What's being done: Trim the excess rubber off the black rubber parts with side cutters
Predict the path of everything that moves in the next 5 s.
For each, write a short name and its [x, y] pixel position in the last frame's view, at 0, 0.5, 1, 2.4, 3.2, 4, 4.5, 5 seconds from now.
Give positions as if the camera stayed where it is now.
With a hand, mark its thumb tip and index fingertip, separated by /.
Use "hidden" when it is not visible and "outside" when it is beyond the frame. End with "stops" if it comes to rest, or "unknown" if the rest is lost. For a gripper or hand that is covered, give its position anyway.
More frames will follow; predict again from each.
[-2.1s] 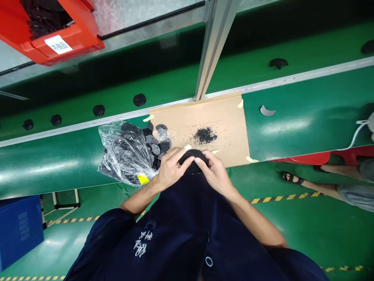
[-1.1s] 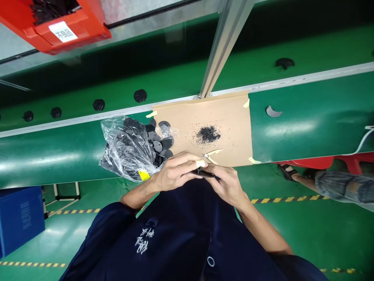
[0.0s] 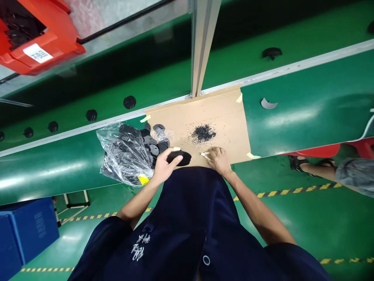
side cutters with pale yellow handles: [207, 155] [220, 158] [216, 156] [209, 147] [217, 158] [217, 147] [217, 146] [215, 151]
black rubber part: [179, 158] [190, 159] [193, 160] [194, 148] [197, 161] [196, 153] [194, 134] [163, 93]
left hand: [183, 154]/[181, 151] [198, 161]/[197, 152] [197, 163]/[197, 153] [196, 145]/[193, 142] [195, 159]/[201, 152] [194, 152]/[199, 145] [189, 132]/[191, 130] [157, 97]/[161, 91]
right hand: [208, 159]/[207, 150] [211, 167]/[209, 151] [209, 164]/[205, 151] [204, 148]/[202, 143] [215, 157]/[210, 149] [215, 147]/[210, 143] [217, 145]/[217, 140] [217, 153]/[216, 144]

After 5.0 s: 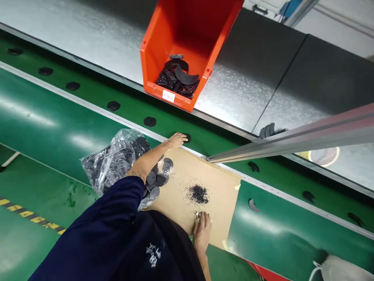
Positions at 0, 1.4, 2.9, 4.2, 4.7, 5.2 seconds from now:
side cutters with pale yellow handles: [198, 218] [207, 227] stops
black rubber part: [186, 138] [176, 137] stops
black rubber part: [254, 166] [235, 163] [177, 218] [193, 236] stops
left hand: [182, 140]/[188, 139] [166, 233]/[166, 229] [175, 228]/[179, 224] [199, 256]/[195, 234] [202, 252]/[200, 232] [205, 252]/[202, 237]
right hand: [197, 220]/[199, 210] [239, 171]/[237, 172] [192, 237]/[184, 233] [216, 271]/[214, 265] [213, 265]/[205, 252] [211, 266]/[207, 256]

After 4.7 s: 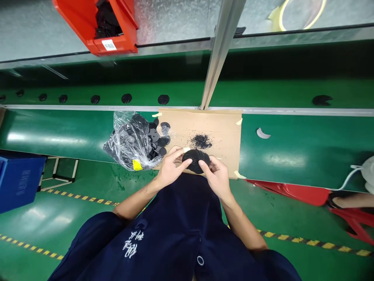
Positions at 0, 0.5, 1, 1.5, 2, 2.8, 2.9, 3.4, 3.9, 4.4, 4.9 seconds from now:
black rubber part: [196, 161] [197, 161] [200, 160] [199, 161] [200, 159] [201, 157] [203, 159] [203, 171] [205, 174] [203, 178] [182, 160]
left hand: [191, 158]/[191, 149] [195, 158]/[195, 154] [197, 160]/[198, 152] [198, 158]/[197, 150] [199, 154]/[197, 151] [199, 155]/[200, 147] [201, 157]/[202, 147] [208, 175]/[217, 157] [207, 177]/[215, 167] [206, 180]/[209, 169] [184, 153]/[183, 153]
right hand: [199, 159]/[198, 160] [198, 162]/[202, 164] [200, 158]/[207, 167] [204, 158]/[208, 168] [204, 155]/[207, 166] [205, 154]/[210, 165] [205, 156]/[208, 166] [204, 170]/[200, 169] [204, 174]/[198, 170] [203, 177]/[198, 173] [207, 164]/[209, 156]

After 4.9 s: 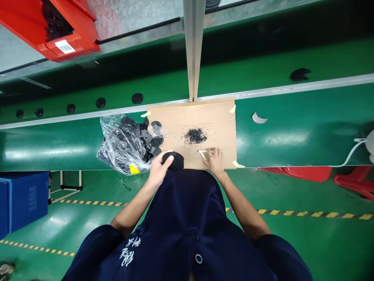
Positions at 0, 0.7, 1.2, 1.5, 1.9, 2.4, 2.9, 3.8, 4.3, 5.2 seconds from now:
side cutters with pale yellow handles: [205, 154] [206, 153] [205, 150] [206, 148] [207, 147] [188, 158] [204, 156] [206, 148] [207, 143] [202, 160]
black rubber part: [173, 161] [185, 150] [186, 147] [182, 146] [186, 142] [182, 151] [187, 153] [192, 145] [190, 141] [166, 93]
left hand: [174, 154]/[174, 153] [188, 154]/[190, 145] [190, 151]/[191, 144] [188, 149]/[192, 138] [191, 141]/[192, 137] [185, 150]/[192, 146] [186, 153]/[191, 146] [189, 147]/[195, 142] [181, 131]/[189, 142] [163, 90]/[167, 90]
right hand: [205, 158]/[206, 149] [201, 156]/[197, 145] [201, 151]/[196, 145] [203, 146]/[200, 139] [201, 149]/[203, 141] [191, 154]/[185, 150] [203, 154]/[198, 147] [207, 149]/[202, 143] [194, 140]/[198, 138] [200, 159]/[200, 156]

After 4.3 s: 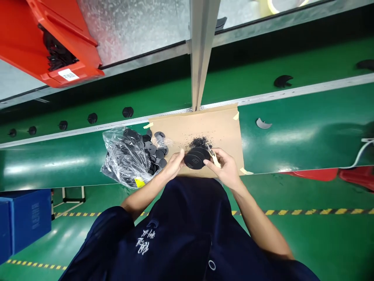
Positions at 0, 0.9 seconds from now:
side cutters with pale yellow handles: [214, 158] [206, 169]
black rubber part: [197, 158] [166, 104]
left hand: [187, 149]/[196, 157] [163, 102]/[166, 100]
right hand: [202, 158]/[204, 153] [206, 169]/[205, 165]

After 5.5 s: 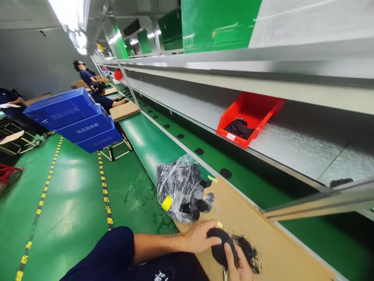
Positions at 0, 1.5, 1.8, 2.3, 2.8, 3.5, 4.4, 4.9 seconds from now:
black rubber part: [222, 245] [221, 261] [223, 265] [225, 265] [231, 269] [228, 276] outside outside
left hand: [220, 242]/[220, 230] [219, 253]/[227, 246] [222, 256]/[229, 248] [228, 270]/[235, 260] [231, 271]/[238, 259] outside/[243, 275] outside outside

